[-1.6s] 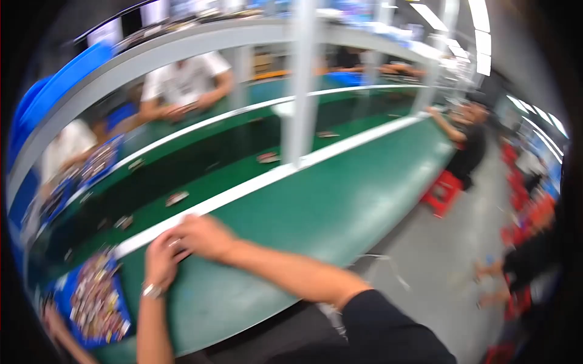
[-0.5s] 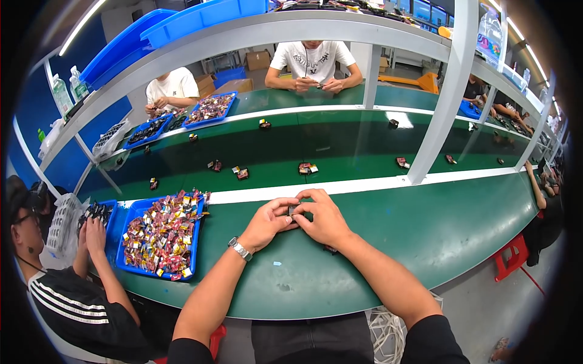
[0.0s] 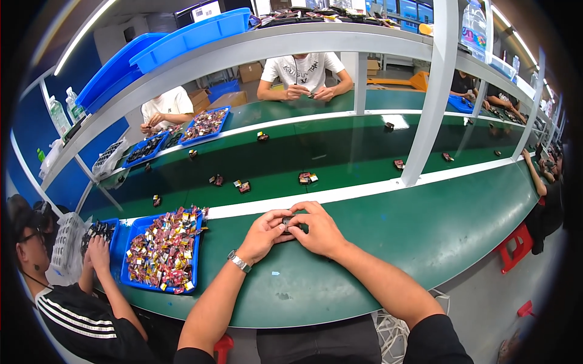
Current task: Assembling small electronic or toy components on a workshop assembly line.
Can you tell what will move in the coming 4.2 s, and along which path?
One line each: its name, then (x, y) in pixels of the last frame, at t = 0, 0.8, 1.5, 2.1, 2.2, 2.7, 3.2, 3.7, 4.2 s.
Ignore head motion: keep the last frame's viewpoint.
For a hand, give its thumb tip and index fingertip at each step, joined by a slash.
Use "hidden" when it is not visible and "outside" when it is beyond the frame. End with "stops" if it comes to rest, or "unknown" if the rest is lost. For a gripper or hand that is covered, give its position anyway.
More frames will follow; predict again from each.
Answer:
black casing with red circuit board: (288, 224) (284, 225) (287, 224) (284, 220) (282, 220) (289, 223) (322, 181) (373, 160) (379, 168)
black casing with red circuit board: (323, 259) (323, 259) (323, 259) (323, 259) (323, 259) (323, 259) (323, 259) (323, 259) (298, 241)
left hand: (286, 226)/(291, 214) (283, 223)/(288, 214) (280, 222)/(283, 213) (280, 221)/(283, 212) (280, 221)/(284, 212) (282, 221)/(284, 215) (280, 220)/(279, 208) (284, 222)/(288, 213) (293, 226)/(299, 224)
right hand: (292, 232)/(292, 229) (288, 230)/(286, 224) (287, 229)/(281, 222) (289, 225)/(288, 219) (289, 225)/(288, 219) (289, 224)/(287, 216) (322, 178)/(323, 174) (365, 173)/(373, 170) (309, 244)/(302, 220)

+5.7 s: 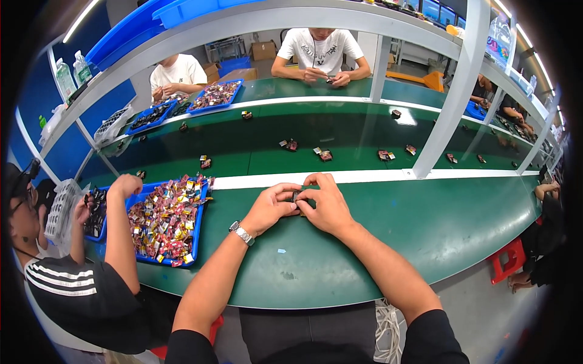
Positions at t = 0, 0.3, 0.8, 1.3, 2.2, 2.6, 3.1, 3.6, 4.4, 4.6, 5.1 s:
black casing with red circuit board: (297, 197) (301, 199) (302, 198) (305, 199) (312, 194) (313, 192) (312, 191) (300, 155) (342, 150) stops
black casing with red circuit board: (324, 155) (324, 155) (324, 155) (324, 155) (324, 155) (324, 155) (324, 155) (324, 155) (306, 198) (296, 201) (292, 191)
black casing with red circuit board: (291, 146) (291, 146) (291, 146) (291, 146) (291, 146) (291, 146) (291, 146) (291, 146) (291, 146) (291, 146) (343, 152)
left hand: (294, 203)/(300, 188) (294, 201)/(299, 191) (289, 199)/(296, 189) (290, 198)/(294, 190) (287, 196)/(293, 188) (288, 196)/(293, 187) (291, 196)/(296, 187) (287, 188)/(286, 175) (290, 190)/(300, 188) (289, 193)/(299, 189) (288, 190)/(294, 179)
right hand: (303, 202)/(302, 199) (302, 207)/(301, 203) (297, 203)/(296, 200) (297, 205)/(294, 198) (297, 202)/(293, 197) (299, 199)/(299, 192) (300, 198)/(299, 193) (296, 154)/(299, 153) (318, 205)/(311, 178) (320, 185)/(318, 159) (340, 164)/(342, 149)

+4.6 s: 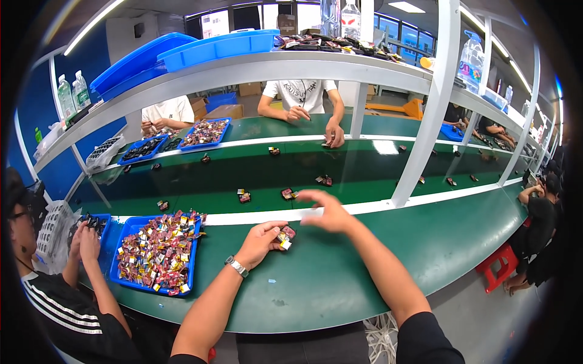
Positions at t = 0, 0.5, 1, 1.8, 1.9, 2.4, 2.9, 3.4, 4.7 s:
black casing with red circuit board: (326, 181) (327, 189) (309, 265) stops
right hand: (308, 220)/(305, 196) (326, 200)/(328, 185) (302, 235)/(294, 225) (292, 234)/(293, 229) (291, 235)/(292, 230) (292, 237)/(293, 235) (292, 237)/(289, 235) (289, 235)/(287, 232) (282, 236)/(279, 230)

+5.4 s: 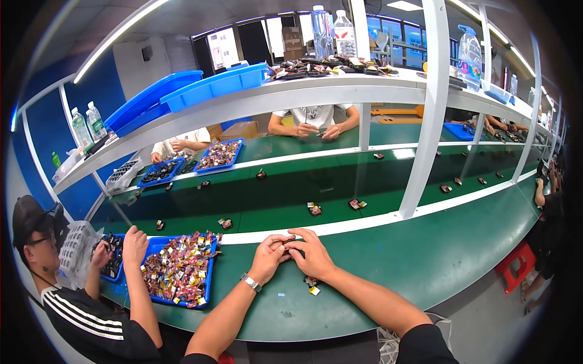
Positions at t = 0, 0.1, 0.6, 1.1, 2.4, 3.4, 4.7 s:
black casing with red circuit board: (289, 245) (287, 245) (291, 247) (292, 247) (351, 204) stops
black casing with red circuit board: (315, 210) (315, 210) (315, 210) (315, 210) (334, 207) (304, 245) (297, 242)
left hand: (284, 246)/(286, 238) (284, 245)/(285, 237) (286, 246)/(288, 239) (285, 247)/(287, 240) (270, 242)/(270, 233) (272, 242)/(275, 233) (281, 241)/(281, 231)
right hand: (292, 252)/(287, 245) (293, 249)/(289, 243) (293, 245)/(294, 242) (292, 247)/(293, 239) (322, 208)/(334, 199) (292, 251)/(286, 237) (281, 246)/(286, 243)

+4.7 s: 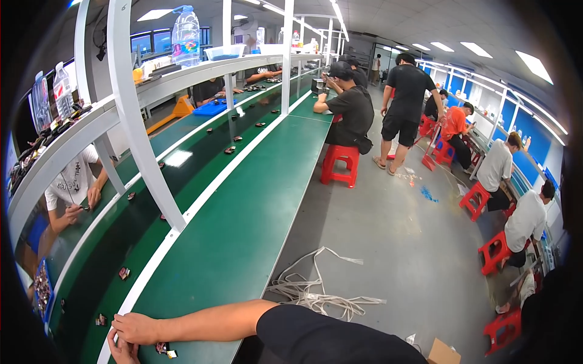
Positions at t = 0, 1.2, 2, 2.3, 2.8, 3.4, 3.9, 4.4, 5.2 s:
black casing with red circuit board: (124, 273) (124, 273) (124, 273) (124, 273) (124, 273) (124, 273) (124, 273) (150, 237) (117, 289)
black casing with red circuit board: (117, 335) (118, 341) (117, 339) (116, 339) (114, 341) (116, 341) (120, 339) (122, 252) (122, 252)
left hand: (120, 337)/(115, 327) (136, 341)/(126, 327) (130, 340)/(126, 328) (129, 340)/(125, 331) (127, 338)/(124, 330) (129, 337)/(125, 329) (129, 337)/(125, 330) (128, 337)/(123, 329) (133, 335)/(128, 327)
right hand: (128, 338)/(126, 333) (137, 335)/(136, 334) (136, 337)/(132, 336) (136, 341)/(130, 339) (132, 335)/(126, 333) (133, 335)/(128, 331) (131, 333)/(127, 330) (131, 243)/(134, 232) (129, 294)/(115, 273)

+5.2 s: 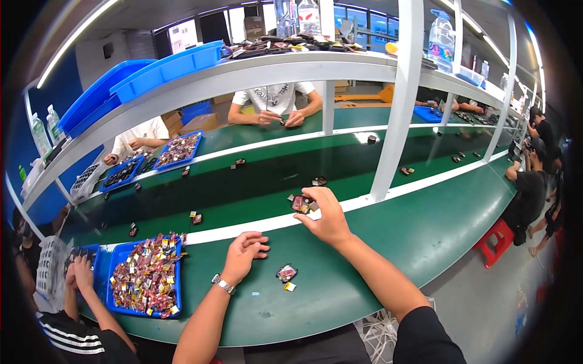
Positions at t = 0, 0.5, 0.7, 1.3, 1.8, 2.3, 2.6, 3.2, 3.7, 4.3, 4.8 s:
black casing with red circuit board: (303, 205) (289, 217) (292, 217) (253, 244) (251, 248) (263, 246) (263, 245) (268, 235) (297, 194) stops
black casing with red circuit board: (292, 197) (292, 197) (292, 197) (292, 197) (292, 197) (292, 197) (292, 197) (292, 197) (334, 189) (353, 209) (329, 235)
left hand: (258, 244)/(260, 235) (258, 245)/(261, 236) (258, 246)/(260, 235) (245, 242)/(247, 235) (247, 244)/(248, 238) (260, 247)/(262, 236) (259, 246)/(262, 236) (254, 242)/(254, 230) (258, 244)/(260, 234) (243, 240)/(251, 237) (251, 244)/(260, 242)
right hand: (299, 215)/(306, 191) (288, 228)/(292, 211) (288, 229)/(293, 212) (255, 252)/(255, 237) (260, 253)/(258, 244) (271, 248)/(271, 244) (271, 248)/(270, 242) (268, 237)/(270, 225) (323, 194)/(335, 185) (280, 239)/(279, 215) (272, 262)/(258, 241)

